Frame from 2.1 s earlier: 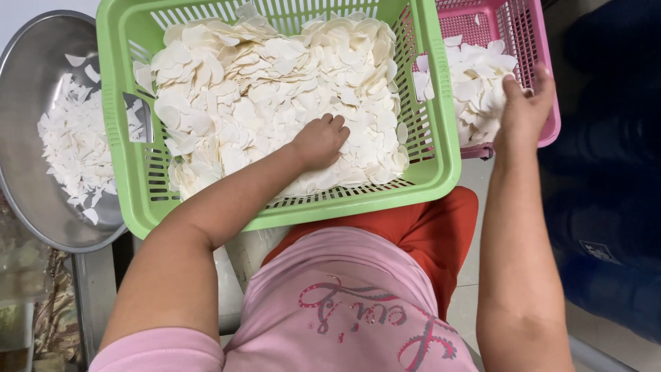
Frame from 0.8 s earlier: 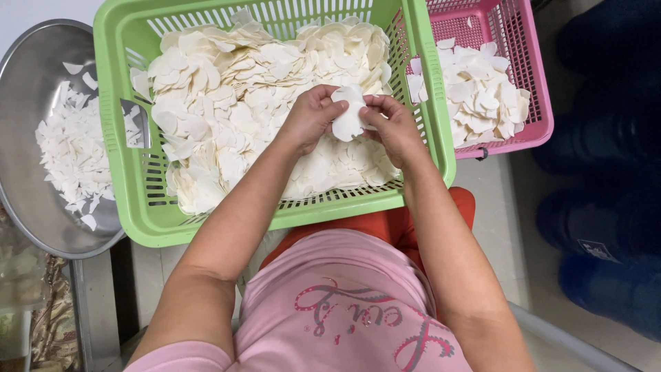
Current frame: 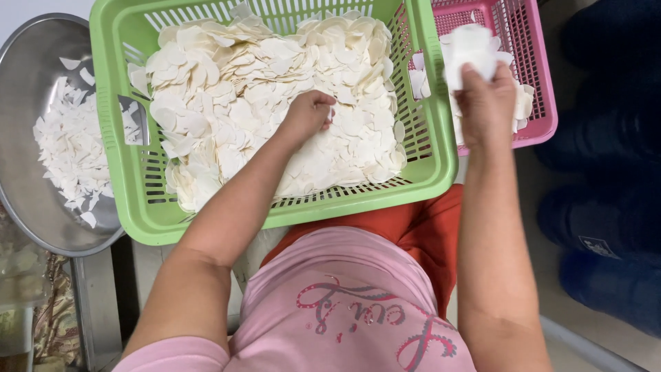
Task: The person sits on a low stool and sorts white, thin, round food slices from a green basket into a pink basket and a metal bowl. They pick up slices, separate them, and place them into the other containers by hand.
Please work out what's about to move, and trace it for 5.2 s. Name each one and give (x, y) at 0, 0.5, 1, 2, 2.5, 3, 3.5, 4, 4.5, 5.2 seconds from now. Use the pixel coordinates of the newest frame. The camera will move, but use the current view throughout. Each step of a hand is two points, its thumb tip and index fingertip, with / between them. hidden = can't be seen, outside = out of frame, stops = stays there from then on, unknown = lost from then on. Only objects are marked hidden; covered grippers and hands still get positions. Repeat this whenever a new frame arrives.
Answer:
small bunch of white slices: hidden hidden hidden (361, 101) (370, 95) (379, 84) (382, 83) (379, 82) (436, 61) hidden
left hand: (323, 107)/(335, 104) (349, 138)/(354, 115) (341, 113)/(349, 106) (356, 105)/(354, 90) (349, 94)/(350, 89) (371, 102)/(365, 99) (371, 104)/(369, 90) (369, 104)/(366, 99) (301, 85)/(296, 84) (191, 81)/(197, 54)
right hand: (461, 68)/(475, 58) (503, 84)/(519, 69) (407, 76)/(411, 57) (379, 92)/(376, 93) (378, 94)/(373, 89) (390, 94)/(381, 80) (393, 87)/(389, 84) (390, 93)/(387, 90) (439, 68)/(424, 54) (464, 65)/(470, 39)

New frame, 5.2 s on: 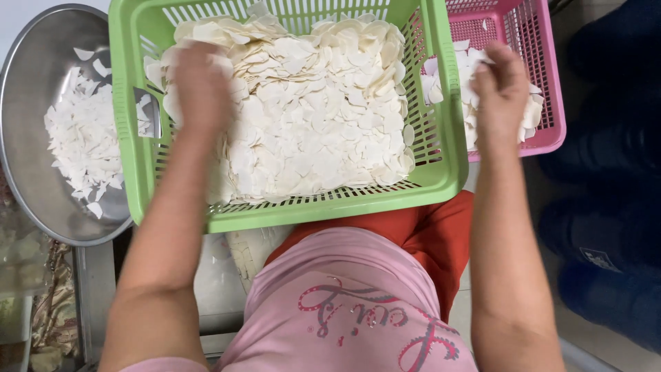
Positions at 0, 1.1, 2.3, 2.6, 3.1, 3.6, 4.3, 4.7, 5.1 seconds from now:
handful of white slices: hidden hidden (363, 104) (363, 106) (356, 97) (360, 97) (352, 85) (498, 55) hidden
left hand: (208, 75)/(215, 48) (312, 132)/(313, 122) (365, 104)/(360, 89) (363, 105)/(362, 92) (364, 102)/(351, 79) (366, 102)/(357, 79) (352, 88)/(344, 65) (498, 66)/(500, 29) (473, 98)/(475, 95)
right hand: (481, 70)/(489, 45) (389, 102)/(390, 85) (375, 108)/(384, 101) (368, 115)/(382, 100) (373, 111)/(383, 97) (386, 94)/(383, 97) (420, 92)/(401, 84) (421, 92)/(405, 88) (429, 100)/(431, 93)

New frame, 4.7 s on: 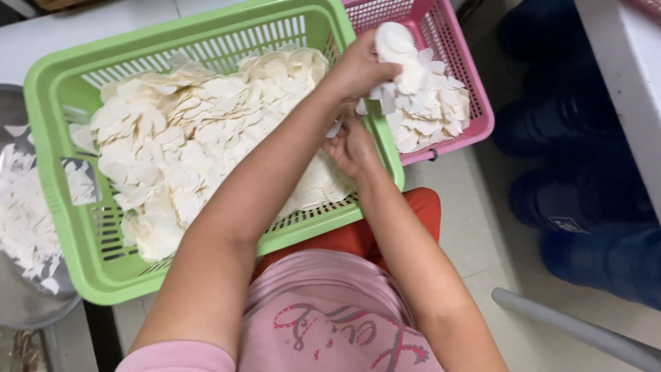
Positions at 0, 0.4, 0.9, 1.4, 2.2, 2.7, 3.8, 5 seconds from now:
small white slice fragment: (335, 128) (332, 123) (328, 117) hidden hidden hidden hidden hidden
large handful of white slices: hidden hidden hidden hidden hidden hidden (287, 163) (304, 133)
left hand: (400, 75)/(396, 40) (400, 103)/(403, 99) (333, 124)/(325, 117) (95, 146)/(86, 143) (276, 171)/(271, 160) (276, 184)/(268, 172) (282, 169)/(283, 155) (282, 104)/(289, 103)
right hand: (342, 110)/(329, 109) (354, 115)/(354, 108) (335, 110)/(326, 95) (335, 113)/(330, 105) (343, 110)/(335, 105) (342, 111)/(334, 104) (341, 113)/(334, 103) (328, 106)/(308, 110)

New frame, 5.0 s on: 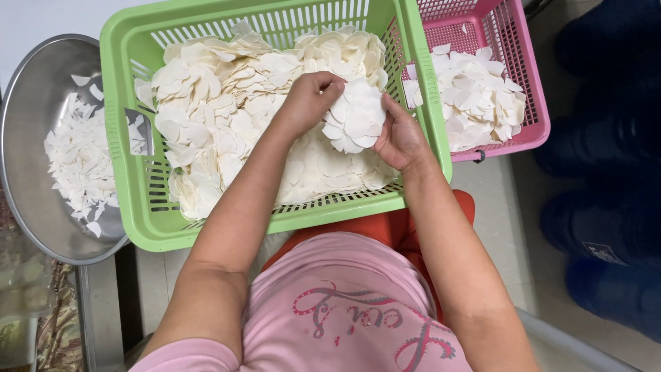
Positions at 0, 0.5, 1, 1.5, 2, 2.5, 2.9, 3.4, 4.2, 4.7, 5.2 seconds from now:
large handful of white slices: (354, 116) (359, 111) (363, 104) (362, 107) (363, 107) (366, 108) (364, 106) (367, 106) (332, 130) (336, 137) (393, 125)
left hand: (338, 84)/(344, 84) (345, 69)/(354, 64) (334, 94)/(333, 93) (361, 95)/(349, 78) (351, 72)/(341, 68) (343, 81)/(339, 82) (348, 125)/(348, 114) (309, 103)/(311, 94) (296, 97)/(294, 74) (322, 113)/(327, 95) (374, 137)/(375, 118)
right hand: (384, 92)/(362, 93) (398, 91)/(365, 81) (393, 90)/(375, 80) (391, 92)/(370, 85) (377, 102)/(373, 85) (407, 85)/(376, 82) (383, 94)/(377, 82) (371, 122)/(383, 81) (342, 116)/(338, 101) (345, 114)/(333, 106) (399, 97)/(386, 97)

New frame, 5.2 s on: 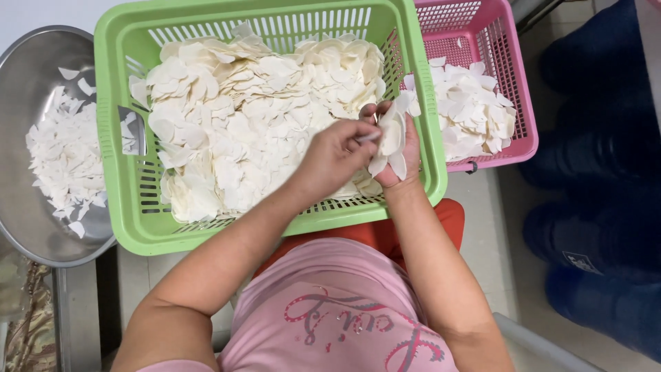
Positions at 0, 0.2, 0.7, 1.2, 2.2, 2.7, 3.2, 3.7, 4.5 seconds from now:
large handful of white slices: (393, 135) (403, 138) (405, 137) (408, 135) (406, 136) (452, 118) (486, 108) hidden hidden
left hand: (375, 147)/(377, 128) (373, 149)/(376, 130) (385, 148)/(388, 141) (383, 174)/(381, 169) (381, 163)/(375, 160) (188, 85)/(187, 87) (35, 123)/(19, 98) (331, 162)/(322, 149) (360, 113)/(357, 104)
right hand: (400, 108)/(387, 108) (413, 110)/(403, 107) (422, 106)/(394, 82) (429, 107)/(400, 79) (427, 109)/(397, 82) (470, 91)/(456, 89) (488, 110)/(504, 92) (427, 83)/(430, 60) (356, 117)/(360, 105)

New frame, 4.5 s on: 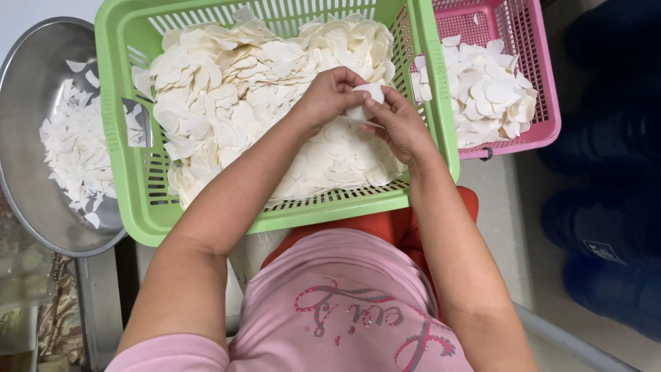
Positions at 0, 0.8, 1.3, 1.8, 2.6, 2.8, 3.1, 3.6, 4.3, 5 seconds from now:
stack of round white slices: (367, 100) (395, 86) (394, 87) (394, 87) (385, 102) (383, 108) (391, 99) (394, 97) (393, 92) (385, 92)
left hand: (368, 97)/(365, 88) (335, 157)/(347, 126) (335, 157)/(348, 131) (336, 153)/(346, 131) (359, 92)/(356, 86) (384, 81)/(387, 76) (354, 150)/(355, 133) (349, 144)/(348, 136) (375, 94)/(373, 88) (362, 93)/(362, 92)
right hand: (364, 101)/(368, 88) (397, 92)/(399, 83) (396, 93)/(399, 84) (396, 93)/(399, 84) (389, 108)/(385, 91) (406, 79)/(376, 88) (411, 80)/(388, 89) (411, 79)/(393, 86) (381, 93)/(395, 78) (369, 100)/(385, 85)

